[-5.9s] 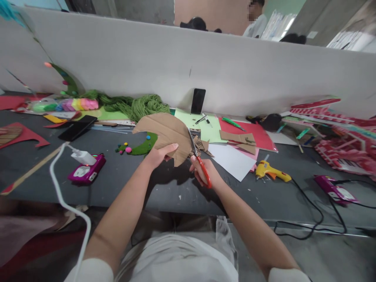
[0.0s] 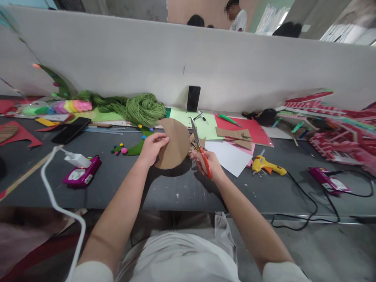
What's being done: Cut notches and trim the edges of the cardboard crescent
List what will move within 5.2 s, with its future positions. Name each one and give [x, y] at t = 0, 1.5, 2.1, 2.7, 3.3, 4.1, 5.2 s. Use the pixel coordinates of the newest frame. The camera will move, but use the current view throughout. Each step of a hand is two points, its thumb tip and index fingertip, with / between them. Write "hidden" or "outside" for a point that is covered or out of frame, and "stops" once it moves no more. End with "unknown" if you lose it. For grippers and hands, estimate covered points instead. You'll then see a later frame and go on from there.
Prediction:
brown cardboard crescent: [176, 143] [174, 136] [173, 135] [174, 136] [175, 137] stops
left hand: [171, 140]/[168, 137] [169, 137]/[163, 141] [167, 135]/[161, 140] [168, 137]/[162, 141] [169, 138]/[162, 141] [167, 137]/[163, 139] [170, 139]/[162, 145]
right hand: [191, 150]/[194, 160] [189, 154]/[196, 167] [190, 152]/[192, 166] [189, 154]/[195, 167] [189, 153]/[198, 167] [190, 154]/[194, 165] [190, 154]/[197, 167]

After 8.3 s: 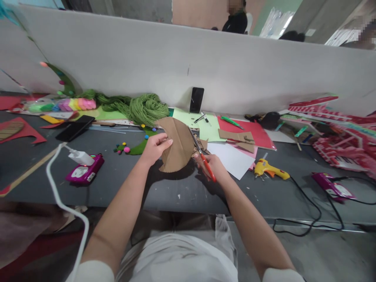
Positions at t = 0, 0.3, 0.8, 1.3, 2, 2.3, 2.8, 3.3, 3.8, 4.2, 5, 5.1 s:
right hand: [193, 154]/[199, 169] [193, 158]/[201, 168] [193, 158]/[202, 168] [193, 159]/[206, 168] [193, 159]/[205, 167] [193, 161]/[207, 169] [193, 160]/[204, 169] [196, 156]/[202, 166] [194, 160]/[207, 167] stops

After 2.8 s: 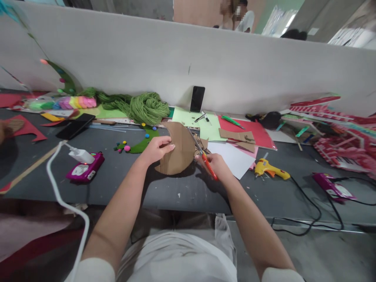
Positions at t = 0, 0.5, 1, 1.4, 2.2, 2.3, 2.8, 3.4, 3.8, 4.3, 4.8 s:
brown cardboard crescent: [181, 149] [181, 149] [180, 149] [181, 148] [180, 144] [180, 143] [178, 141] [181, 143] [180, 142] [183, 143] [184, 172]
red-handled scissors: [204, 156] [207, 154] [204, 156] [204, 156] [204, 155] [205, 155] [203, 156] [204, 156] [203, 155] [213, 147] [211, 148]
left hand: [176, 147]/[167, 149] [175, 146]/[166, 148] [175, 146]/[165, 148] [176, 146]/[167, 148] [174, 142]/[165, 145] [173, 142]/[164, 145] [172, 141]/[163, 144] [175, 142]/[165, 145] [174, 141]/[167, 144] [176, 142]/[171, 144] [185, 164]/[181, 165]
right hand: [194, 159]/[205, 168] [197, 155]/[202, 166] [195, 159]/[207, 166] [195, 158]/[208, 167] [195, 156]/[207, 165] [195, 157]/[208, 165] [194, 158]/[205, 166] [194, 158]/[208, 166] [193, 157]/[205, 167] [206, 144]/[200, 157] [196, 152]/[198, 154]

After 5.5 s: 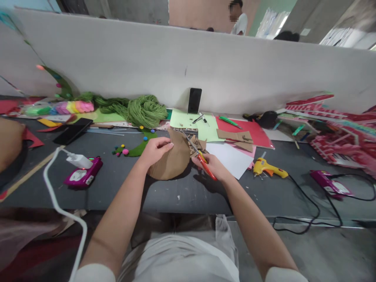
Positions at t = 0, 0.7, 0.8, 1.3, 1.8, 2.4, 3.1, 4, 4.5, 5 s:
left hand: [174, 145]/[172, 146] [174, 145]/[173, 146] [174, 145]/[172, 147] [173, 146]/[170, 149] [171, 148]/[167, 152] [174, 151]/[173, 153] [172, 150]/[171, 152] [172, 148]/[171, 150] [168, 141]/[167, 141] [168, 139]/[167, 140]
right hand: [191, 159]/[197, 166] [190, 162]/[201, 168] [190, 161]/[202, 170] [190, 161]/[201, 171] [190, 163]/[203, 172] [192, 163]/[204, 172] [196, 164]/[206, 170] [196, 164]/[208, 171] [192, 162]/[203, 172] [191, 161]/[203, 170]

